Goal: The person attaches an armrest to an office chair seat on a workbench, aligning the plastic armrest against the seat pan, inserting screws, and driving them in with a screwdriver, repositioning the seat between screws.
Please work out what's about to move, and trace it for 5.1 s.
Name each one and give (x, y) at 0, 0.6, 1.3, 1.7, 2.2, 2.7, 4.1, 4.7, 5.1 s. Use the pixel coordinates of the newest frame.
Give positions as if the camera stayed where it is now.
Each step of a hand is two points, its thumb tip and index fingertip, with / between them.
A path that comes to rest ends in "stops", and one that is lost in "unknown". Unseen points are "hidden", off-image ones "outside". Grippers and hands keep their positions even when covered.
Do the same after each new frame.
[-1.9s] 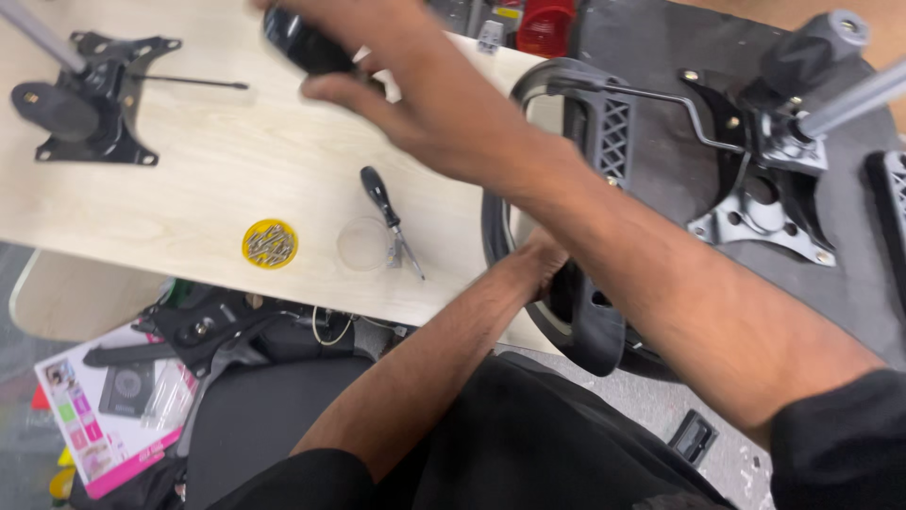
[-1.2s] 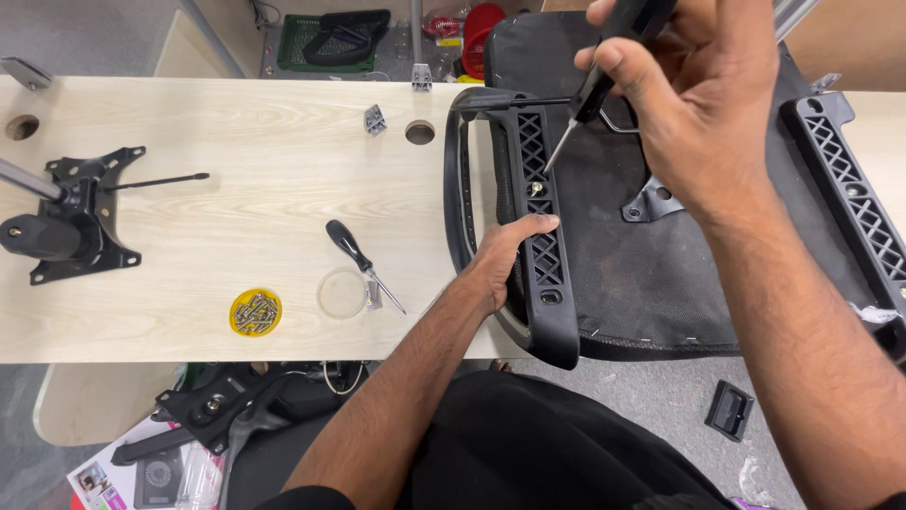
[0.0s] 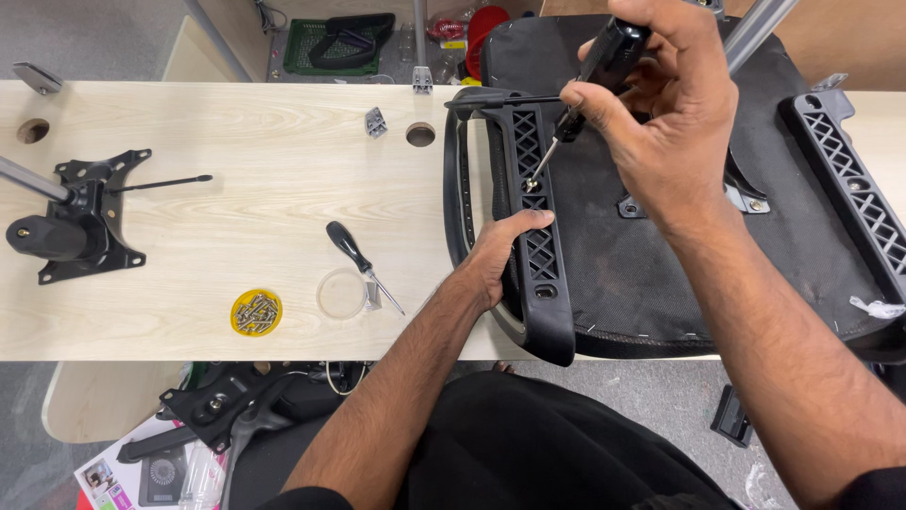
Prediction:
glossy black-handled screwdriver: (580, 108) (578, 107) (573, 109) (572, 104) (571, 108) (587, 111) (577, 115) (577, 120) (576, 127)
right hand: (575, 90)/(623, 23) (585, 77)/(636, 25) (582, 67)/(620, 23) (595, 58)/(627, 17) (610, 63)/(636, 22) (618, 84)/(661, 23) (574, 69)/(611, 13) (603, 75)/(610, 30) (568, 85)/(598, 33)

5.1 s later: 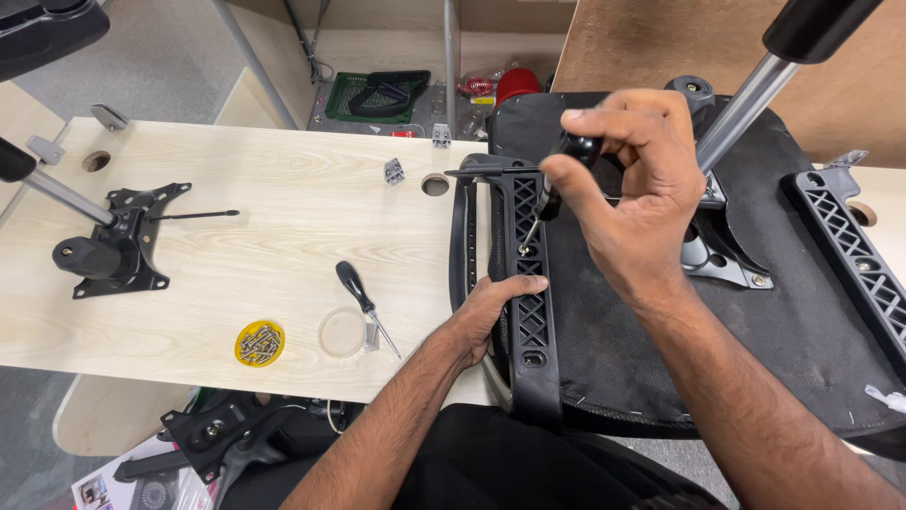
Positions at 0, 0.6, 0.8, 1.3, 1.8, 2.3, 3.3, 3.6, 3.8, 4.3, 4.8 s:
glossy black-handled screwdriver: (551, 198) (557, 188) (557, 195) (556, 193) (557, 190) (562, 179) (554, 177) (559, 176) (557, 177) (553, 181) (560, 178)
right hand: (543, 160)/(570, 117) (568, 154)/(595, 118) (567, 161)/(593, 124) (552, 155)/(588, 107) (559, 152)/(587, 109) (593, 129)/(593, 95) (580, 138)/(582, 94) (576, 134)/(596, 91) (571, 141)/(597, 94) (552, 135)/(596, 87) (581, 132)/(605, 90)

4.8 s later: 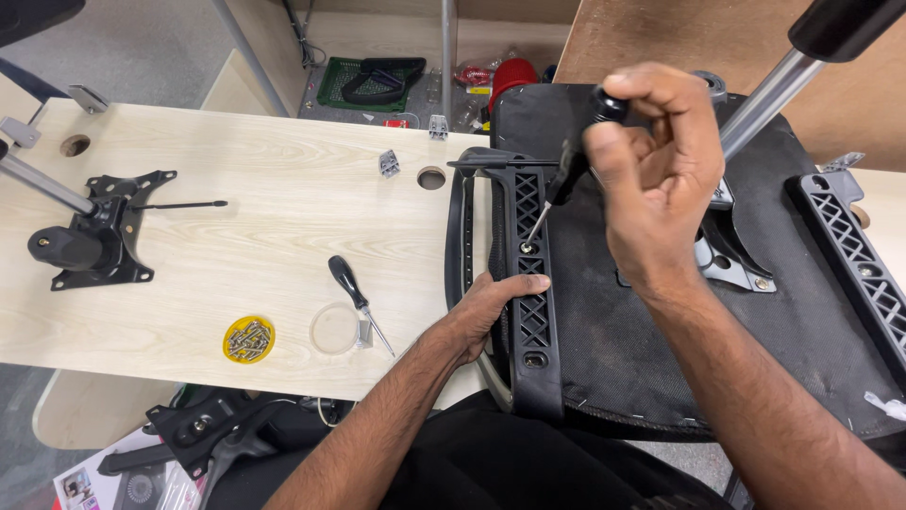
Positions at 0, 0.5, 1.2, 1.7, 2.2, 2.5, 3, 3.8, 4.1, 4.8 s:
right hand: (591, 128)/(619, 84) (594, 143)/(619, 105) (614, 141)/(620, 99) (591, 149)/(604, 108) (569, 138)/(605, 97) (594, 156)/(606, 116) (576, 152)/(601, 108) (590, 155)/(600, 109) (571, 153)/(609, 98) (588, 159)/(619, 107)

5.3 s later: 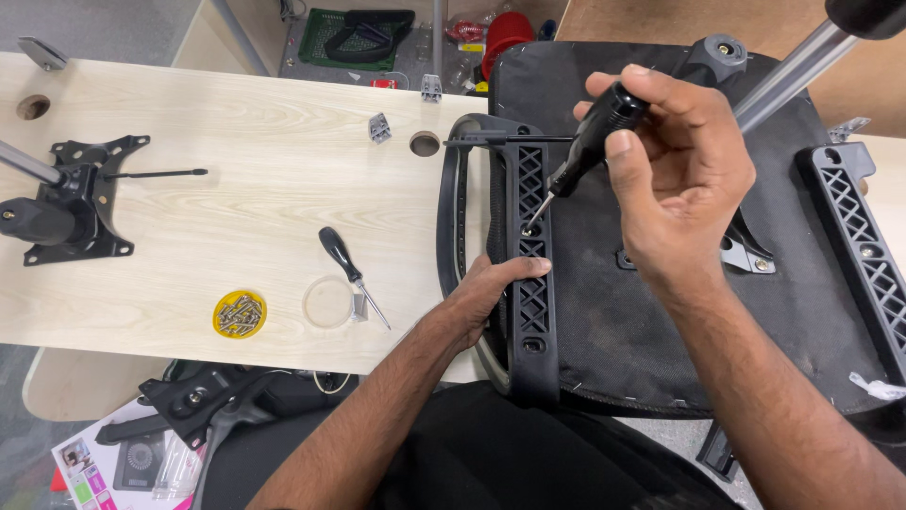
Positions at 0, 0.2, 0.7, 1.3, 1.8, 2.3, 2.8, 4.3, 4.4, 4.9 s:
glossy black-handled screwdriver: (572, 170) (575, 170) (564, 174) (561, 167) (560, 167) (565, 168) (562, 168) (411, 204) (393, 198) (379, 240)
left hand: (540, 268)/(536, 283) (539, 269)/(540, 283) (539, 267)/(537, 284) (538, 265)/(539, 285) (538, 267)/(541, 283) (537, 266)/(540, 282) (538, 266)/(540, 284) (538, 259)/(538, 277) (534, 255)/(536, 277) (526, 253)/(532, 268)
right hand: (614, 149)/(639, 100) (586, 131)/(645, 83) (581, 142)/(624, 88) (582, 121)/(630, 81) (578, 124)/(636, 77) (581, 114)/(638, 78) (582, 115)/(626, 79) (421, 163)/(439, 137) (408, 175)/(427, 148) (395, 233)/(404, 215)

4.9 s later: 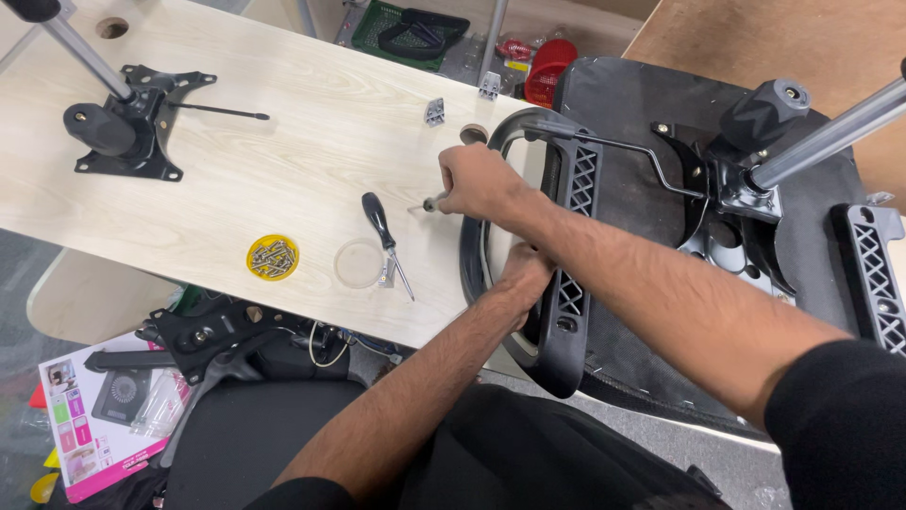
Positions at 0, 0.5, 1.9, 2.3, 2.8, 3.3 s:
black-handled screwdriver: (388, 242) (388, 242) (385, 199) (481, 140) (679, 195) (790, 193)
black plastic lattice armrest: (573, 255) (575, 233) (591, 233) (597, 233) (598, 255) (594, 249)
black chair seat with metal mechanism and gas lift: (722, 235) (722, 235) (722, 235) (722, 235) (722, 235) (755, 265)
left hand: (568, 248)/(568, 265) (562, 263)/(557, 253) (578, 283)/(572, 270) (596, 254)/(582, 254) (616, 244)/(594, 255) (607, 245)/(585, 255)
right hand: (446, 204)/(458, 188) (458, 240)/(462, 227) (369, 205)/(369, 171) (459, 158)/(462, 133) (649, 188)/(665, 208) (749, 192)/(829, 188)

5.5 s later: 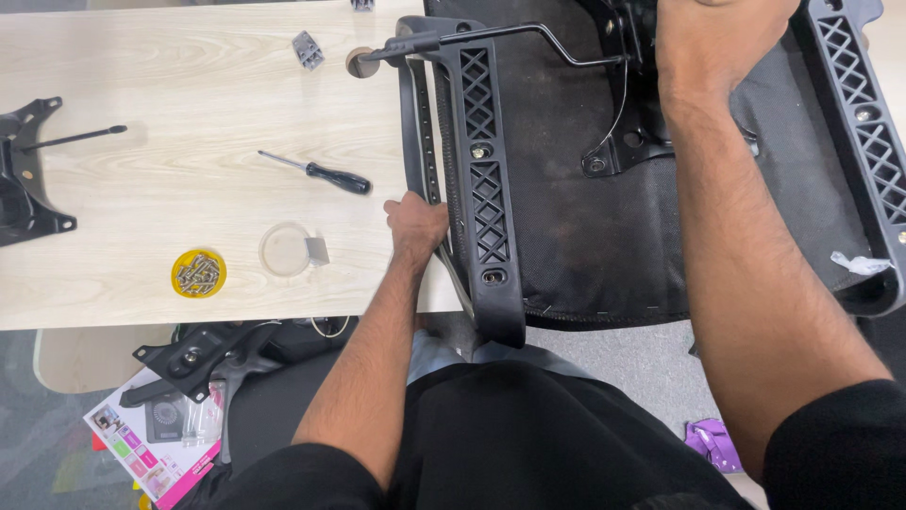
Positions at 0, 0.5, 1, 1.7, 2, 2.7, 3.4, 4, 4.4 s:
black-handled screwdriver: hidden hidden hidden outside outside outside hidden hidden (515, 105)
black chair seat with metal mechanism and gas lift: (658, 135) (656, 135) (655, 140) (659, 137) (659, 137) (660, 142) (660, 159) (659, 185) (659, 185)
left hand: (451, 203)/(421, 211) (479, 148)/(469, 163) (463, 150)/(468, 162) (507, 104)/(448, 110) (506, 100)/(434, 106) (502, 201)/(477, 204) (502, 202)/(491, 204) (497, 200)/(490, 198) (495, 199)/(491, 203)
right hand: outside outside/(701, 16) outside/(707, 7) outside/(706, 3) outside outside unknown

